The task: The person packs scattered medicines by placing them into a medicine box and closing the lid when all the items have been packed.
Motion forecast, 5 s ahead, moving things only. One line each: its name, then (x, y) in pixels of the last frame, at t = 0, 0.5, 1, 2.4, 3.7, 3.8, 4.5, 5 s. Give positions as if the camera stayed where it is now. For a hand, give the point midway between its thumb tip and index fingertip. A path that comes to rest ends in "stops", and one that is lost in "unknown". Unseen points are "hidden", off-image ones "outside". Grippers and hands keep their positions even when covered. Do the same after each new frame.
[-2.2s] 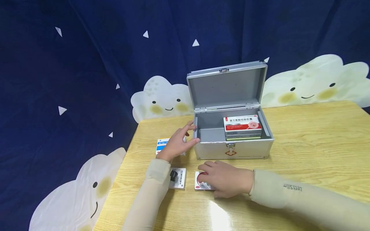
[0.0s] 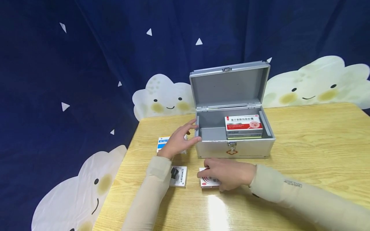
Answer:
white medicine box with red arc logo: (217, 178) (216, 180) (218, 179) (232, 147) (237, 124) stops
right hand: (211, 182) (213, 184) (213, 184) (224, 154) (229, 129) (229, 129) (229, 128) (228, 126)

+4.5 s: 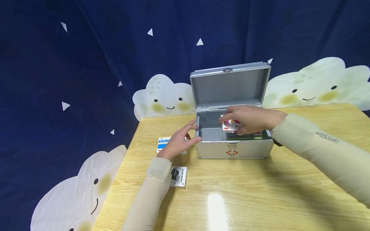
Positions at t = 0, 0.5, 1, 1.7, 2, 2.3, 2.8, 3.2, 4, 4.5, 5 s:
white medicine box with red arc logo: (239, 124) (237, 122) (238, 123) (240, 121) (242, 121) (242, 122) (244, 122) stops
right hand: (230, 129) (228, 126) (229, 128) (232, 125) (234, 124) (235, 125) (236, 123) (236, 122) (241, 118) (249, 121) (258, 128)

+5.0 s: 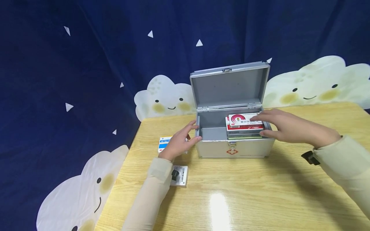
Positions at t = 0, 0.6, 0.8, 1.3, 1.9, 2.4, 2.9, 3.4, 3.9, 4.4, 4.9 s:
white medicine box with black text: (174, 176) (174, 176) (174, 176) (174, 176) (172, 174) (173, 175) (175, 173) (174, 171) (175, 170) (177, 154) (194, 138)
left hand: (202, 132) (193, 136) (185, 148) (176, 160) (183, 177) (185, 178) (187, 173) (186, 164) (184, 156) (184, 138) (199, 120)
right hand: (257, 127) (270, 125) (270, 128) (269, 129) stops

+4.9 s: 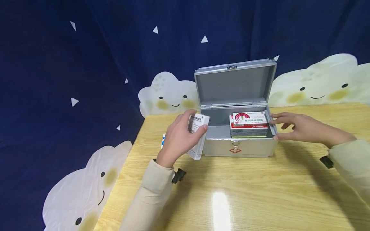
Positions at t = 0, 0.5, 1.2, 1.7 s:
white medicine box with black text: (196, 136) (205, 120) (216, 117) (214, 117)
left hand: (202, 118) (210, 103) (220, 102) (218, 105)

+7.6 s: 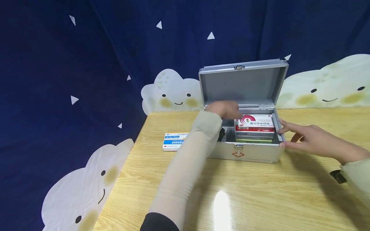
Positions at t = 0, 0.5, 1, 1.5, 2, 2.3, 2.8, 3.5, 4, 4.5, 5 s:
blue and white medicine box: (177, 142) (177, 142) (177, 142) (177, 142) (178, 142) (178, 142) (178, 142) (177, 144) (177, 145) (178, 147) (181, 150)
left hand: (240, 115) (245, 110) (207, 101) (186, 128) (188, 142) (189, 143) (190, 146) (192, 144) (191, 142) (191, 141) (193, 139)

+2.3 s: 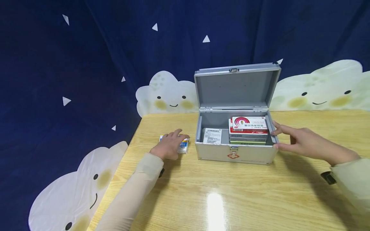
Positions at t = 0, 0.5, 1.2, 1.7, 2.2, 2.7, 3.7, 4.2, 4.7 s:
blue and white medicine box: (173, 144) (173, 144) (173, 146) (172, 147) (174, 149) (176, 152) (190, 135) (199, 125) (211, 118)
left hand: (184, 145) (185, 148) (187, 146) (186, 144) (186, 143) (189, 141) (200, 120) (207, 109) (217, 102)

